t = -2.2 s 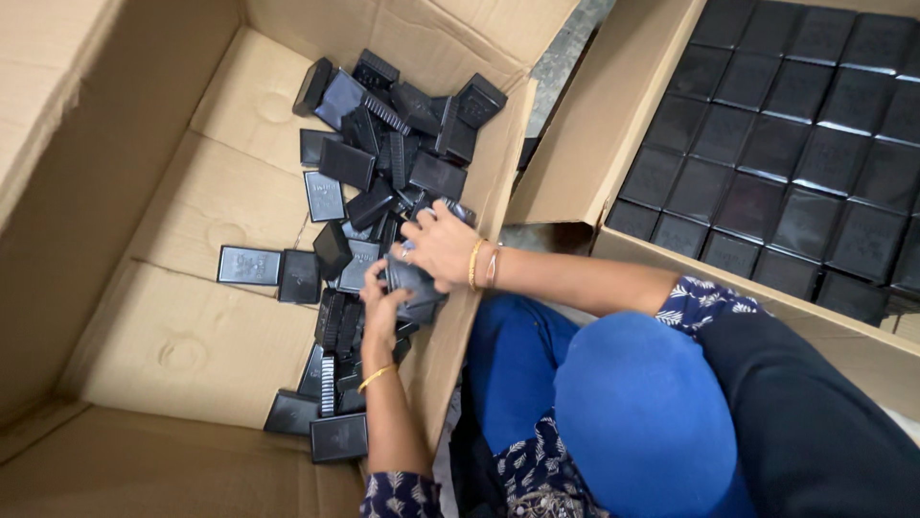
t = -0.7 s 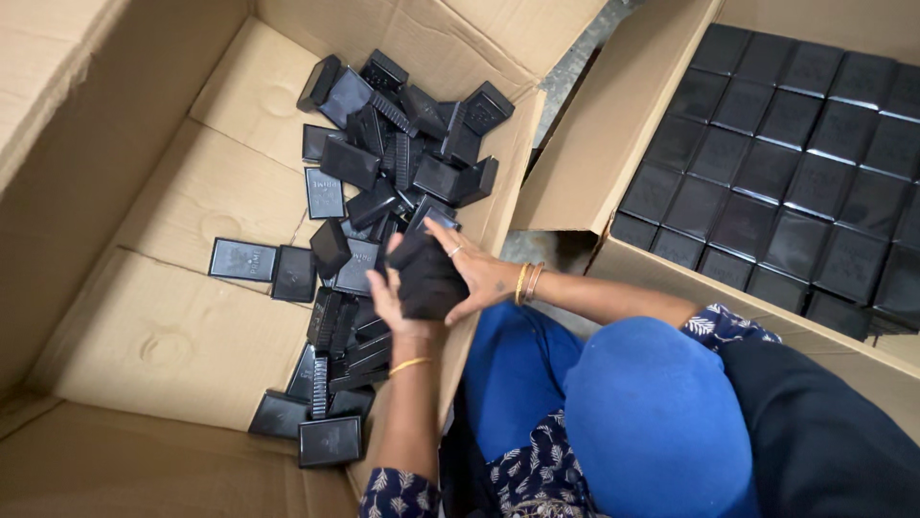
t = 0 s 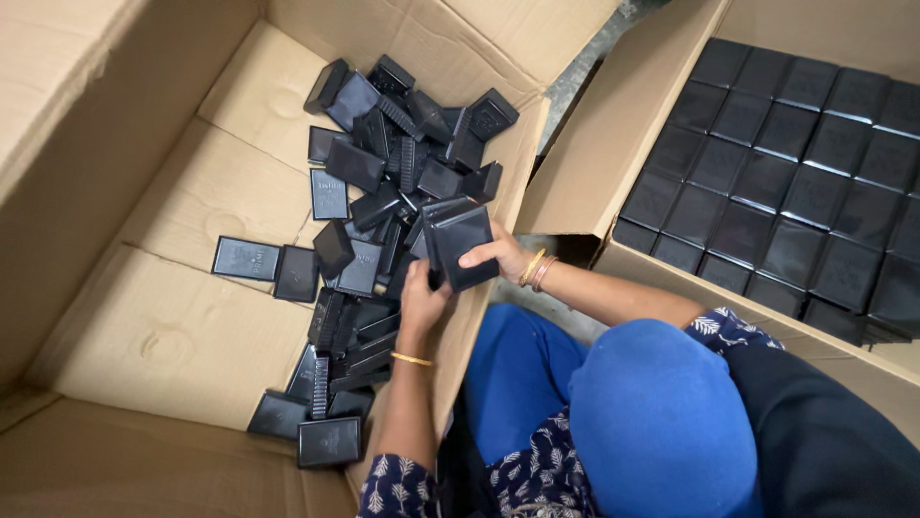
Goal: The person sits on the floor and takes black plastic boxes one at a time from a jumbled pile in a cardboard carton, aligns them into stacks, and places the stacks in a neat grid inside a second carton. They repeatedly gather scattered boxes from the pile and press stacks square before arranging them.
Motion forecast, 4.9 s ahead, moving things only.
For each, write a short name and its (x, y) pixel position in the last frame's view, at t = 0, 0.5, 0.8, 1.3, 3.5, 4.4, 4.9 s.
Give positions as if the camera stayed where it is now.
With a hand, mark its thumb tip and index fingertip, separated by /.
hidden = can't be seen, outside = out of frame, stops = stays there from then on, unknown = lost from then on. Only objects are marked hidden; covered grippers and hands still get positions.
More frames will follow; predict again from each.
stack of black plastic boxes: (460, 245) (464, 244) (439, 281) (430, 292) (811, 370) (845, 342) (845, 342)
left hand: (455, 280)/(432, 252) (403, 255)/(400, 230) (390, 254)/(437, 233) (379, 271)/(426, 235) unknown
right hand: (467, 263)/(448, 226) (480, 263)/(453, 221) (456, 321)/(437, 230) (457, 332)/(432, 230) (811, 374)/(819, 385) unknown

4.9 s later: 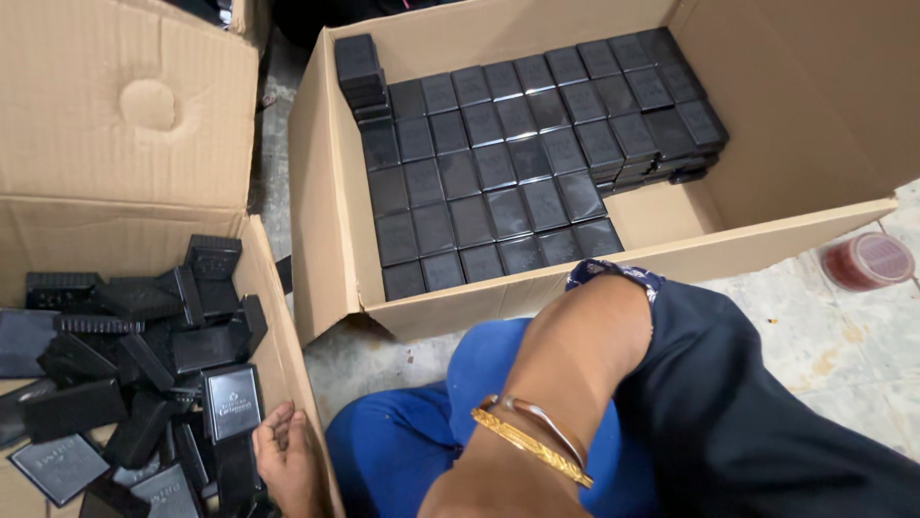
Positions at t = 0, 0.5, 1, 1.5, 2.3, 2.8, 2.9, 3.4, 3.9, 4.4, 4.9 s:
stack of black plastic boxes: hidden hidden hidden hidden (267, 426) (270, 440) (272, 440) (273, 438) (266, 395) (283, 415) (275, 451)
black plastic box: (108, 511) (108, 511) (108, 511) (135, 479) hidden hidden hidden hidden hidden hidden hidden
black plastic box: hidden hidden hidden hidden hidden outside outside (219, 492) (148, 501) hidden hidden
left hand: (298, 415)/(288, 408) (308, 406)/(298, 401) (187, 462)/(166, 471) (181, 461)/(128, 483) (255, 457)/(176, 461) outside (211, 511)/outside (264, 501)/(190, 516) (210, 482)/(145, 501) (267, 477)/(229, 424) (222, 479)/(214, 446)

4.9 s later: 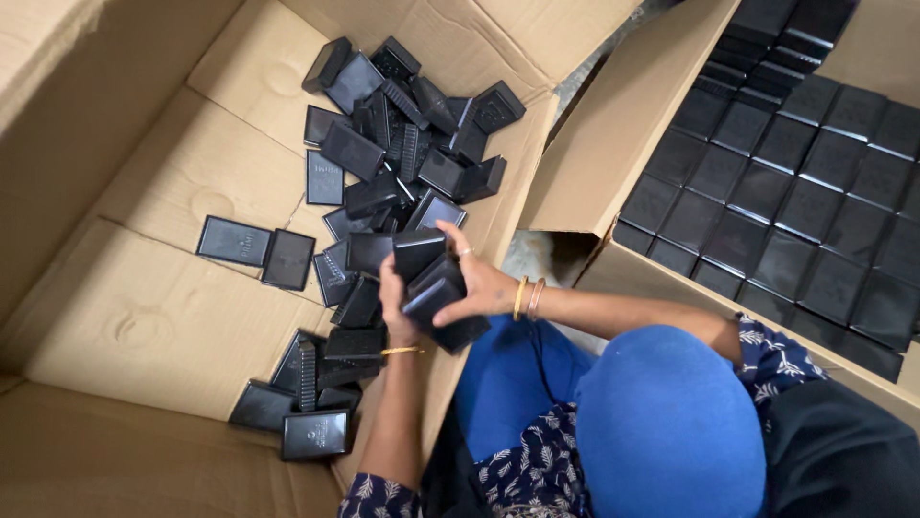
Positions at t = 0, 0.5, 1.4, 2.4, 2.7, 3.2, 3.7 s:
black plastic box: (369, 253) (369, 253) (369, 253) (369, 253) (410, 247) hidden hidden
left hand: (395, 277)/(402, 251) (411, 286)/(420, 262) (419, 289)/(385, 248) (427, 285)/(404, 257) (411, 278)/(385, 258) (390, 278)/(418, 254) (370, 289)/(404, 253)
right hand: (441, 322)/(444, 218) (460, 323)/(434, 256) (449, 326)/(441, 271) (452, 336)/(441, 236) (463, 325)/(450, 229) (461, 340)/(445, 242) (448, 355)/(441, 238)

